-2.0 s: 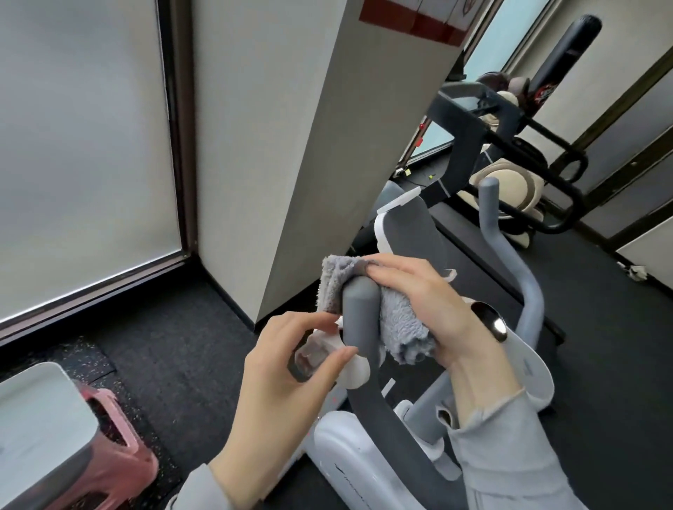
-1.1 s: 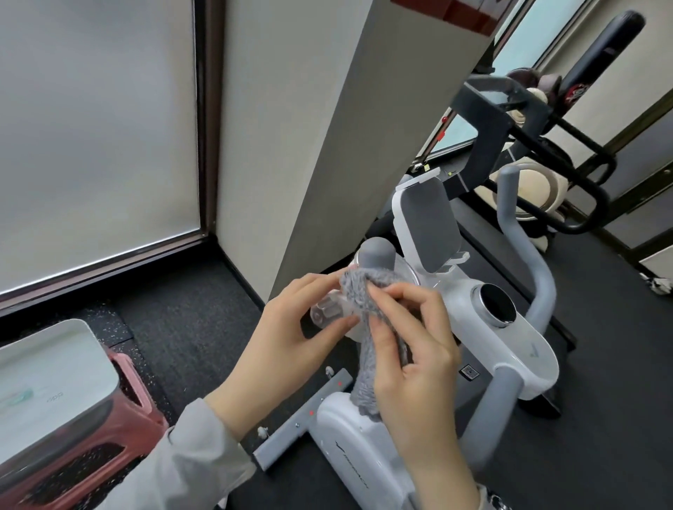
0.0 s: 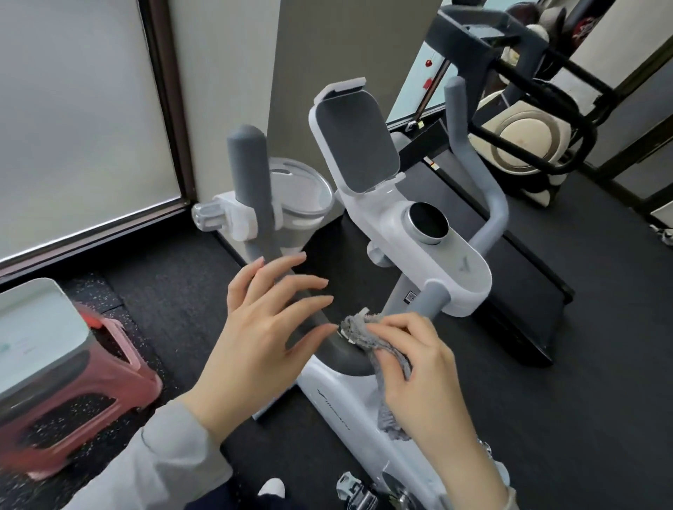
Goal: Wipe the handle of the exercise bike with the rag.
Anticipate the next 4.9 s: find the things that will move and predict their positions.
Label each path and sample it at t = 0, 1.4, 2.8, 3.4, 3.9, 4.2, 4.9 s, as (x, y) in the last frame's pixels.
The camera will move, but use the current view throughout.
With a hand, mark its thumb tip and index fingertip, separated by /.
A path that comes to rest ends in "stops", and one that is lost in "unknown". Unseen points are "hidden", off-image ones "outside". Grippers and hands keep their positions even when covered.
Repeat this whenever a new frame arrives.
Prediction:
gray fluffy rag: (381, 352) (371, 378) (237, 394) (211, 296) (279, 387) (326, 405) (439, 330)
left hand: (333, 324)/(330, 304) (302, 333)/(305, 287) (241, 269)/(264, 247) (227, 240)/(258, 230) (283, 327)/(303, 295) (320, 344)/(330, 321) (378, 369)/(372, 353)
right hand: (382, 349)/(363, 328) (336, 318)/(330, 320) (254, 368)/(270, 349) (227, 275)/(237, 258) (297, 362)/(306, 338) (346, 384)/(359, 363) (433, 329)/(463, 311)

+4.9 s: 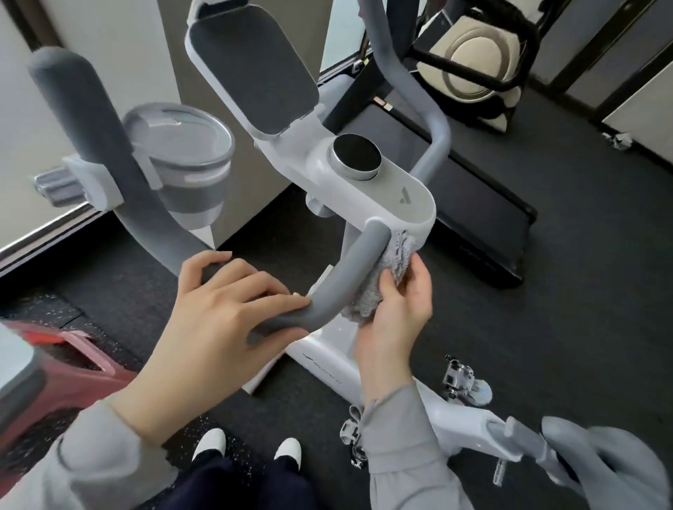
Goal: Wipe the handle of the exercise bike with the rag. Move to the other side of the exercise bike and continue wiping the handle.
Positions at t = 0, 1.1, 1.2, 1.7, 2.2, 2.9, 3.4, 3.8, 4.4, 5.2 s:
gray fluffy rag: (385, 271) (457, 496) outside outside outside outside outside outside outside outside
left hand: (310, 326)/(307, 310) (357, 495)/(380, 460) outside/(390, 478) outside outside outside outside outside outside/(669, 484) (660, 390)/(625, 385)
right hand: (380, 271)/(406, 246) (466, 498)/(469, 457) outside outside outside outside outside outside outside outside

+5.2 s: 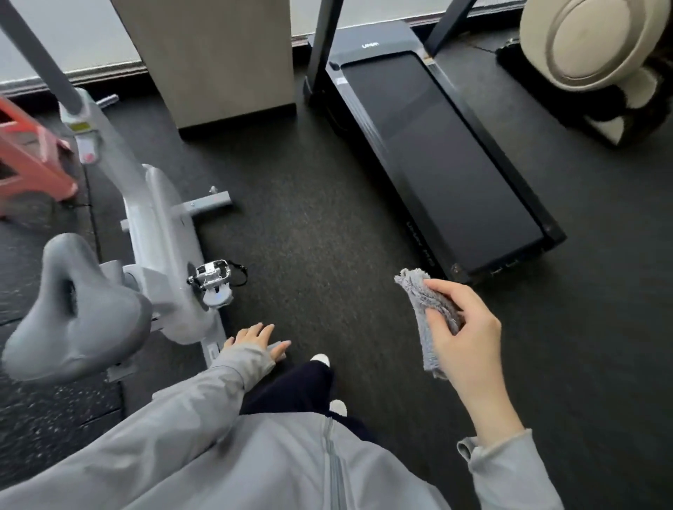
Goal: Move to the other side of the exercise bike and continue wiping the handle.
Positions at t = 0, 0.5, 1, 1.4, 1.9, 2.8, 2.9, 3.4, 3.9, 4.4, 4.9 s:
gray fluffy rag: (425, 310) (351, 156) (272, 67) outside outside outside outside outside outside outside outside
left hand: (287, 342)/(271, 322) (265, 248)/(248, 246) (229, 205)/(212, 211) (206, 137)/(187, 144) (108, 32)/(78, 39) outside outside outside outside outside outside
right hand: (428, 309)/(419, 282) (354, 156)/(342, 135) (275, 69)/(257, 50) (231, 1)/outside outside outside outside outside outside outside outside

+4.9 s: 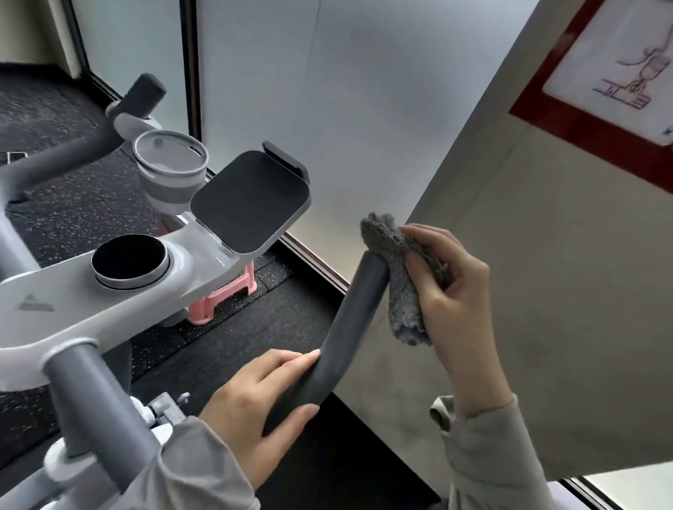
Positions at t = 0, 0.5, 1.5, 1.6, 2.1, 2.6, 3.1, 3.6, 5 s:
gray fluffy rag: (400, 276) (375, 324) (344, 377) (341, 382) (271, 475) outside (47, 451) outside (184, 443)
left hand: (321, 410)/(329, 357) (312, 428)/(320, 370) (162, 481)/(214, 420) (155, 483)/(206, 425) (144, 498)/(188, 441) (71, 455)/(129, 428) (28, 377)/(77, 360) (13, 373)/(57, 363) (88, 458)/(132, 413)
right hand: (406, 253)/(393, 230) (396, 300)/(397, 281) (339, 360)/(361, 331) (339, 365)/(362, 335) (269, 457)/(299, 415) outside/(237, 487) (53, 439)/(152, 432) (6, 447)/(67, 419) (203, 429)/(201, 445)

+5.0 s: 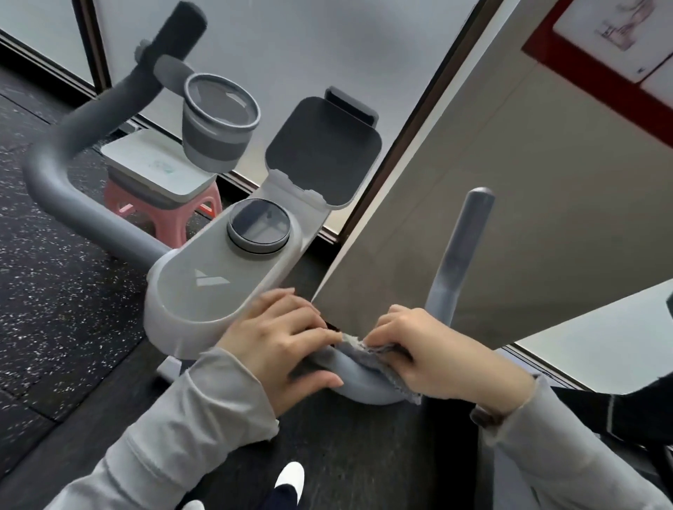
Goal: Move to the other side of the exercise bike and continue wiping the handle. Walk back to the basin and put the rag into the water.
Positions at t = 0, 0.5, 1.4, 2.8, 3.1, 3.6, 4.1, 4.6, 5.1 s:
gray fluffy rag: (370, 360) (421, 254) (414, 291) (388, 353) (380, 353) (335, 463) outside hidden hidden
left hand: (343, 379)/(335, 347) (360, 386)/(348, 363) (361, 392)/(345, 362) (337, 395)/(334, 357) (309, 396)/(307, 365) (265, 508)/(246, 457) outside outside unknown
right hand: (385, 347)/(383, 358) (444, 253)/(425, 250) (409, 276)/(414, 280) (388, 349)/(380, 341) (383, 351)/(377, 333) (337, 464)/(324, 444) outside unknown

